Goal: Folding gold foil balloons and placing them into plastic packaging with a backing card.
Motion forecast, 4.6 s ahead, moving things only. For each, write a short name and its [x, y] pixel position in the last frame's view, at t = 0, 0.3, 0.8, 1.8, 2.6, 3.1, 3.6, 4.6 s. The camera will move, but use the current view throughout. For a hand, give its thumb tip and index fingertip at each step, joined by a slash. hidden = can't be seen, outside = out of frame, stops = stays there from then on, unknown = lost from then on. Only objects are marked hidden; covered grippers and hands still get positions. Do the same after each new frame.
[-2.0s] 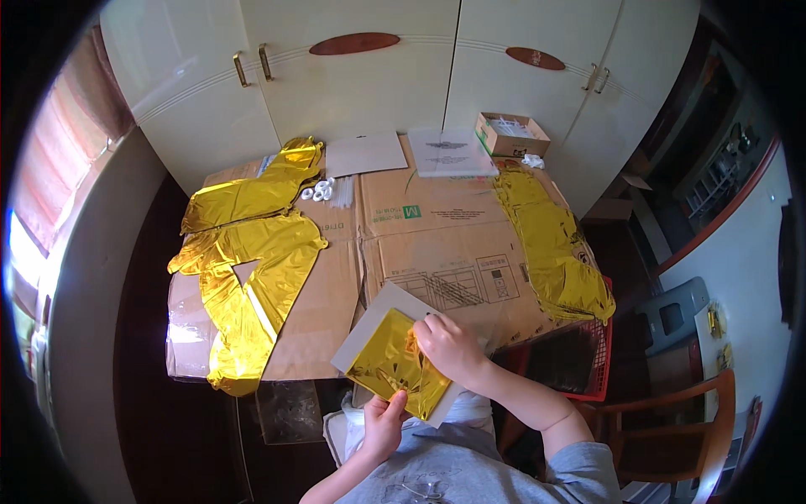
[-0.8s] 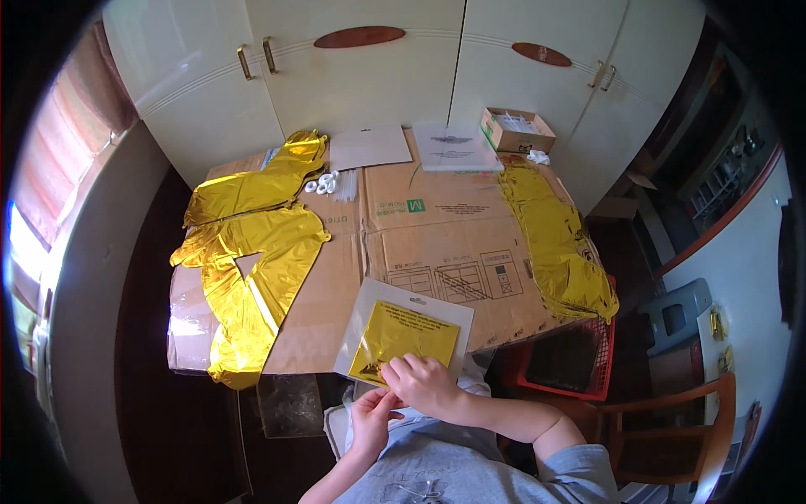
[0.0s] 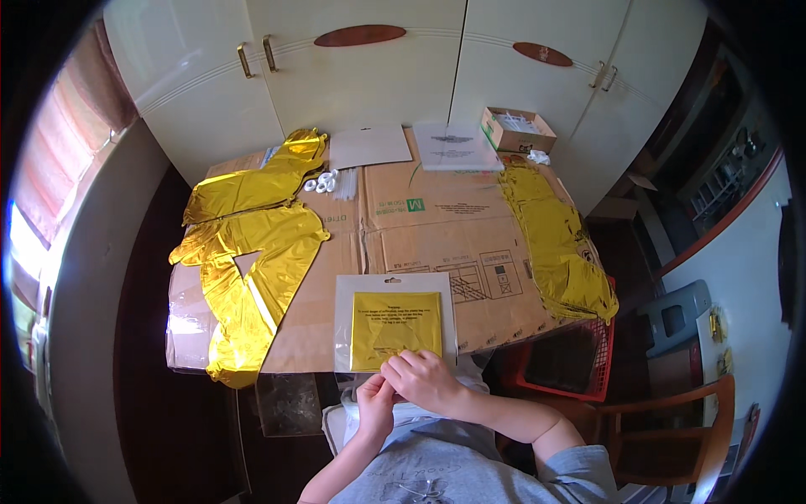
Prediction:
plastic package with folded gold balloon and backing card: [395, 328] [396, 326] [382, 341] [378, 341] stops
empty clear plastic bag with printed warning: hidden hidden [473, 245] [448, 220] [460, 143] [456, 161] [451, 164] [451, 154]
left hand: [393, 376]/[399, 374] [390, 371]/[399, 371] [370, 383]/[372, 392] [366, 383]/[372, 388] [368, 386]/[374, 389] [375, 382]/[387, 394] [368, 386]/[376, 389] [375, 382]/[384, 393]
right hand: [395, 380]/[396, 374] [447, 384]/[452, 334] [541, 253]/[530, 244] [496, 261]/[476, 238] [490, 112]/[488, 107] [491, 181]/[487, 171] [488, 190]/[483, 191] [472, 177]/[472, 175]

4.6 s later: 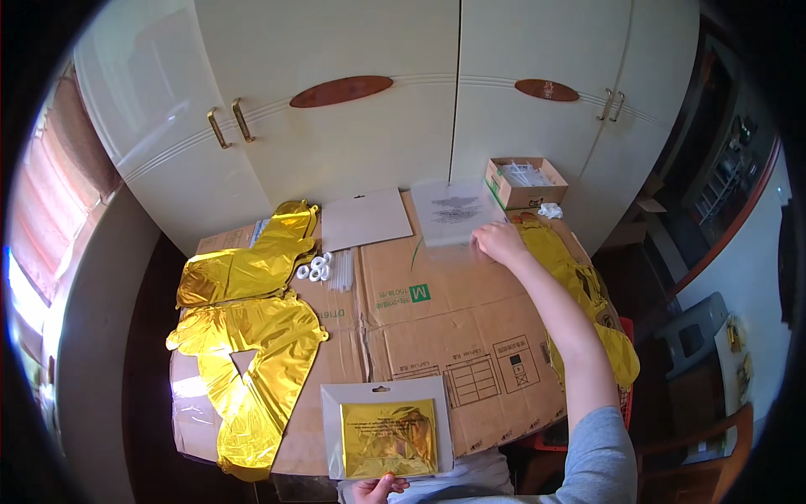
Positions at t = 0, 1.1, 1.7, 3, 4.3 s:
plastic package with folded gold balloon and backing card: [388, 433] [409, 389] [409, 389] [410, 395] [409, 419]
small white ribbon roll: hidden hidden [318, 269] [379, 463] [410, 482]
left hand: [388, 473]/[399, 482] [405, 458]/[420, 444] [383, 470]/[393, 458] [377, 465]/[376, 461] [407, 485]/[407, 478]
right hand: [481, 243]/[480, 240] [351, 288]/[347, 284] [326, 283]/[316, 280] [435, 444]/[427, 413] [435, 450]/[428, 440]

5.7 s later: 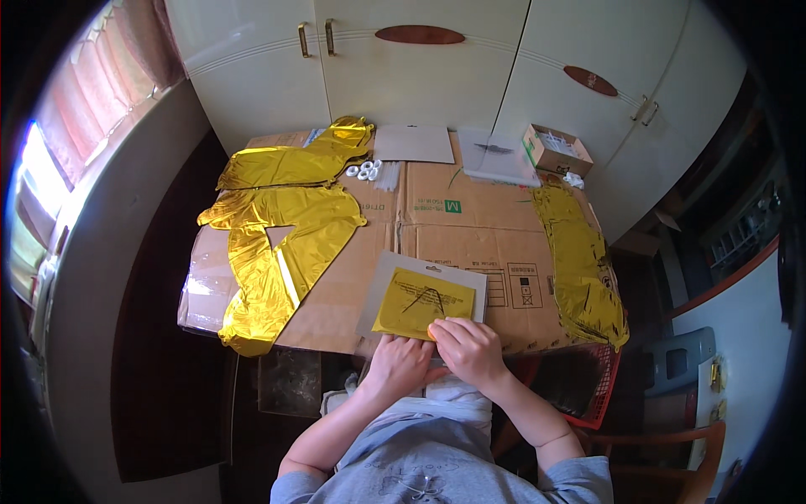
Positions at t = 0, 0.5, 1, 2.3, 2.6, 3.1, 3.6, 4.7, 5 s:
plastic package with folded gold balloon and backing card: [424, 304] [426, 306] [426, 305] [447, 300] stops
clear plastic straw: hidden hidden hidden hidden [384, 176] [379, 356] [389, 349] [397, 347] [396, 340]
left hand: [442, 369]/[430, 335] [432, 372]/[429, 348] [416, 364]/[410, 328] [385, 198]/[378, 198] [387, 192]/[377, 192] [363, 375]/[356, 373] [378, 371]/[372, 373] [389, 371]/[380, 373] [399, 365]/[388, 356]
right hand: [442, 339]/[436, 328] [438, 345]/[436, 332] [428, 348]/[435, 314] [451, 340]/[466, 294] [452, 339]/[464, 296] [452, 344]/[462, 299] [446, 349]/[452, 303] [432, 357]/[428, 311] [421, 357]/[414, 314]

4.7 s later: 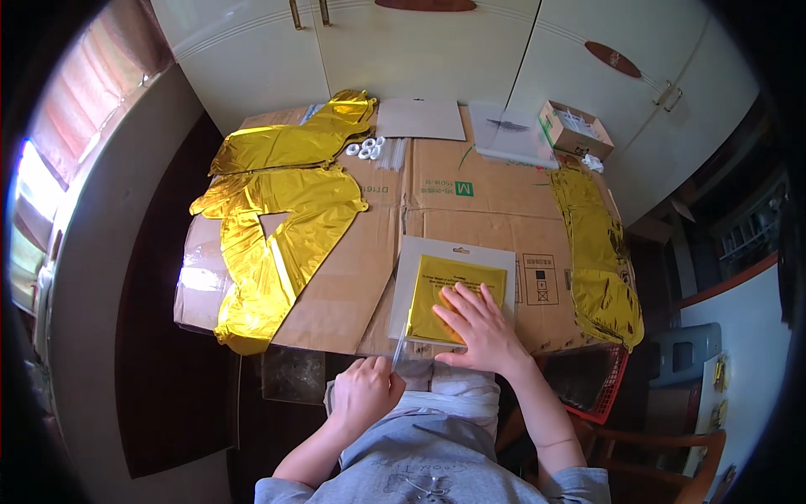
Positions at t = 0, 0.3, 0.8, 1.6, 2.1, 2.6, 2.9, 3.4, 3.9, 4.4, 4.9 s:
clear plastic straw: [401, 345] [400, 337] [402, 325] [403, 319] [403, 317] hidden hidden hidden hidden hidden hidden
left hand: [392, 370]/[383, 374] [403, 364]/[391, 354] [399, 361]/[394, 339] [397, 357]/[399, 343] [393, 357]/[400, 340] [388, 362]/[402, 343] [392, 359]/[392, 348] [394, 354]/[395, 349] [384, 359]/[399, 337] [382, 365]/[382, 356] [396, 358]/[391, 362]
right hand: [438, 356]/[435, 306] [426, 356]/[419, 309] [427, 357]/[421, 311] [428, 357]/[423, 309] [427, 357]/[420, 311] [424, 357]/[412, 315] [425, 358]/[417, 309] [426, 358]/[421, 307] [426, 359]/[413, 314] [423, 359]/[411, 314] [420, 360]/[406, 322]

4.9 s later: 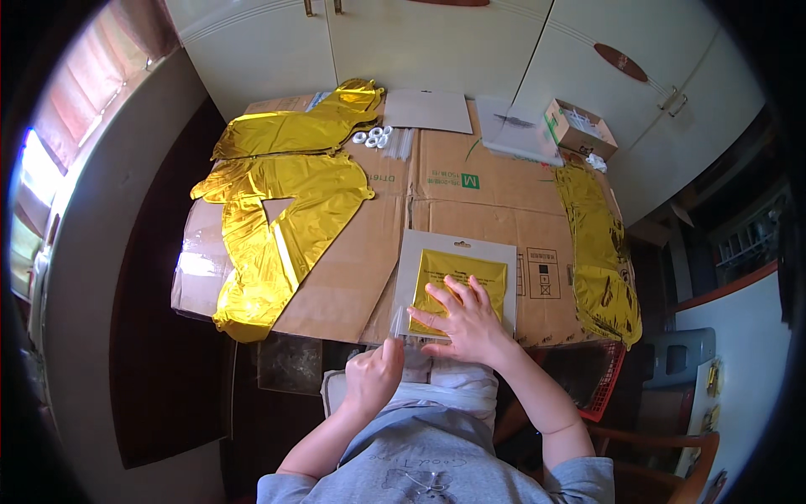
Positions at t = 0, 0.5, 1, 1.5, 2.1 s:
left hand: [398, 347]/[393, 351] [398, 349]/[396, 334] [389, 355]/[394, 340] [389, 350]/[400, 331] [386, 350]/[400, 328]
right hand: [423, 351]/[409, 311] [423, 352]/[423, 291] [423, 353]/[425, 292] unknown

